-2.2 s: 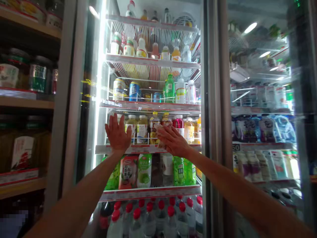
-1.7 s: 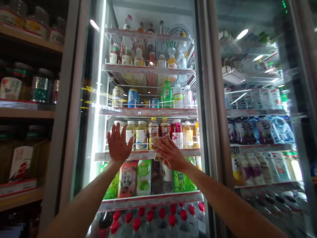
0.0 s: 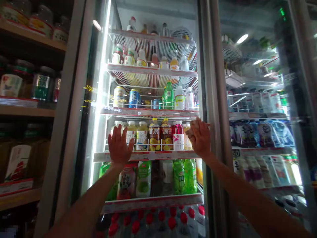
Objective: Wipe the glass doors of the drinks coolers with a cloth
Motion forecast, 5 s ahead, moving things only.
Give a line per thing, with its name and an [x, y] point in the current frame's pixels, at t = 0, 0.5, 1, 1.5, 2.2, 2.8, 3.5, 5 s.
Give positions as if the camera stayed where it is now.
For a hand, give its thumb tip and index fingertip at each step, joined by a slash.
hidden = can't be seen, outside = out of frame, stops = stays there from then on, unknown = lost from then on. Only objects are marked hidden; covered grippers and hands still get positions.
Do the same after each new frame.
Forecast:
small beige cleaning cloth: [193, 131] [200, 128] [193, 129] [196, 132] [166, 161] [176, 157] [198, 137] [167, 147]
left hand: [132, 139]/[127, 127] [133, 138]/[127, 126] [132, 138]/[127, 126] [133, 139]/[127, 127] [134, 148]/[128, 134] [132, 147]/[127, 134] [131, 150]/[127, 137] [130, 157]/[127, 144]
right hand: [190, 136]/[188, 124] [197, 131]/[199, 118] [189, 132]/[190, 120] [195, 137]/[195, 125] [171, 166]/[162, 159] [179, 166]/[171, 158] [196, 142]/[196, 130] [166, 156]/[162, 144]

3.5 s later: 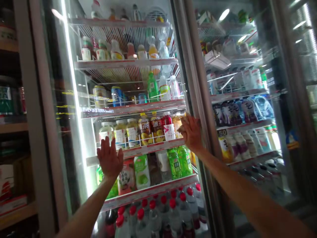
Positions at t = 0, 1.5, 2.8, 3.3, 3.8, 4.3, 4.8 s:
small beige cleaning cloth: [185, 126] [157, 140] [148, 168] [151, 160] [146, 154] [135, 149] [136, 136]
left hand: [121, 149]/[114, 138] [122, 157]/[116, 145] stops
right hand: [184, 131]/[182, 119] [157, 148]/[151, 138] [152, 177]/[142, 174] [156, 168]/[145, 165] [152, 164]/[142, 156] [141, 157]/[130, 150] [138, 147]/[127, 140]

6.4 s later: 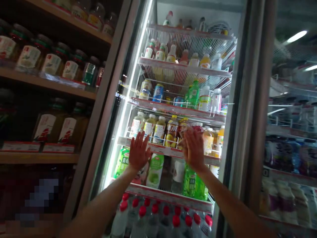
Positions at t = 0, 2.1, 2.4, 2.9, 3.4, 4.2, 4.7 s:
small beige cleaning cloth: [186, 136] [155, 126] [159, 138] [174, 149] [173, 163] [119, 159] [127, 163]
left hand: [149, 147]/[149, 135] [158, 134]/[156, 120] [160, 144]/[162, 133] [173, 158]/[176, 148] [171, 171]/[175, 161] [125, 166]/[120, 155] [130, 171]/[125, 159]
right hand: [185, 146]/[186, 133] [214, 136]/[216, 126] [214, 137]/[217, 126] [206, 142]/[212, 131] [208, 143]/[214, 132] [208, 144]/[214, 132] [208, 147]/[213, 135]

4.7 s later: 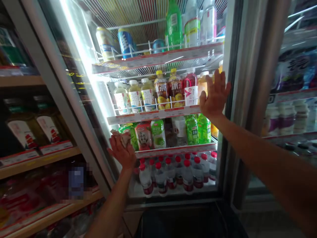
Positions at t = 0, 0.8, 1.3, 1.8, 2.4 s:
small beige cleaning cloth: [123, 139] [163, 144] [161, 136] [151, 134] [154, 133]
left hand: [130, 144]/[120, 136] [161, 151]/[161, 142] [161, 142]/[162, 133] [153, 141]/[151, 131] [155, 141]/[156, 132]
right hand: [202, 94]/[206, 77] [202, 94]/[205, 78] [197, 104]/[199, 87] [194, 115]/[188, 103] [194, 115]/[189, 104]

